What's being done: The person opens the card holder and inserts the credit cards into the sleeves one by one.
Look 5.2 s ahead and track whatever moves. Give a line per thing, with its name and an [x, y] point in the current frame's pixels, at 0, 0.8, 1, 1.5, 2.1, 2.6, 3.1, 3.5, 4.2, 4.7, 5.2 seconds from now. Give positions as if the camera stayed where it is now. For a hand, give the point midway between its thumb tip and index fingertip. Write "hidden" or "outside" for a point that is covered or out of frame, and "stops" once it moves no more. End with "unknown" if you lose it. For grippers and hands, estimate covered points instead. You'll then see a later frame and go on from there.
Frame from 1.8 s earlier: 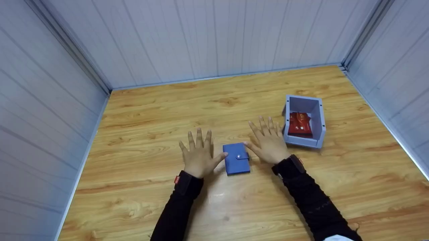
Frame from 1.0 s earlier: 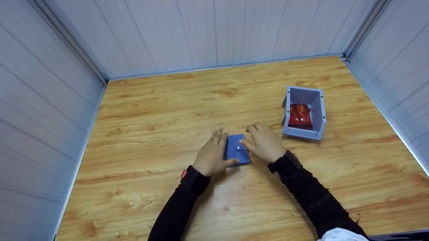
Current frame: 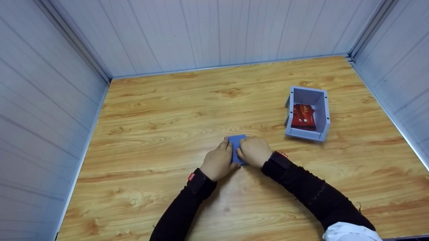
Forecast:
blue card holder: [238, 150] [238, 149] [239, 149] [239, 150] [239, 150] [238, 149] [237, 150] [238, 150] [229, 151] stops
left hand: [233, 152] [233, 152] [233, 152] [233, 152] [233, 152] [245, 147] [246, 145] [231, 140] [204, 143] [206, 145] [213, 151]
right hand: [239, 148] [240, 145] [248, 141] [264, 142] [261, 144] stops

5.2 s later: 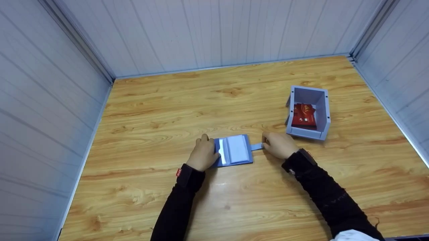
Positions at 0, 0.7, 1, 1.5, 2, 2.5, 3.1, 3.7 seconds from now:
red credit card: [305, 115] [305, 115] [305, 115] [305, 115] [305, 115] [305, 115] [296, 116] [297, 115]
right hand: [261, 143] [292, 91] [302, 90] [300, 110] [301, 112] [302, 109] [304, 103] [302, 108]

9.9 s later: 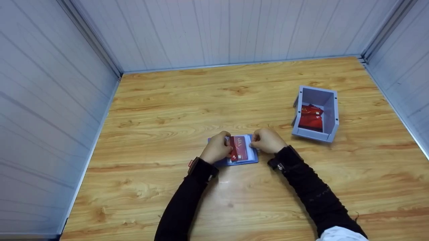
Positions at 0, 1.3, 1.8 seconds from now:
left hand: [228, 141] [222, 147] [223, 150]
right hand: [250, 144] [250, 144] [257, 128]

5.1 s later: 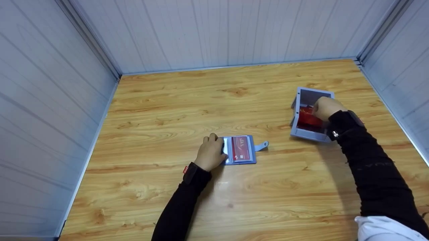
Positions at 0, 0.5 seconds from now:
red credit card: [310, 118] [314, 103]
right hand: [313, 113] [321, 98]

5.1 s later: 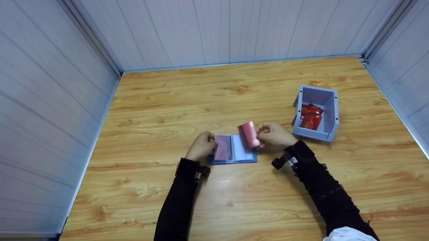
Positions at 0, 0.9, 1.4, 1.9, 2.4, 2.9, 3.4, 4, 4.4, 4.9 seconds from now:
red credit card: [249, 135] [237, 146] [238, 147] [237, 146] [235, 144] [231, 146] [227, 146] [223, 147] stops
right hand: [255, 136] [241, 145] [242, 146] [241, 144] [240, 142] [236, 145] [233, 145] [229, 145] [228, 145] [238, 141]

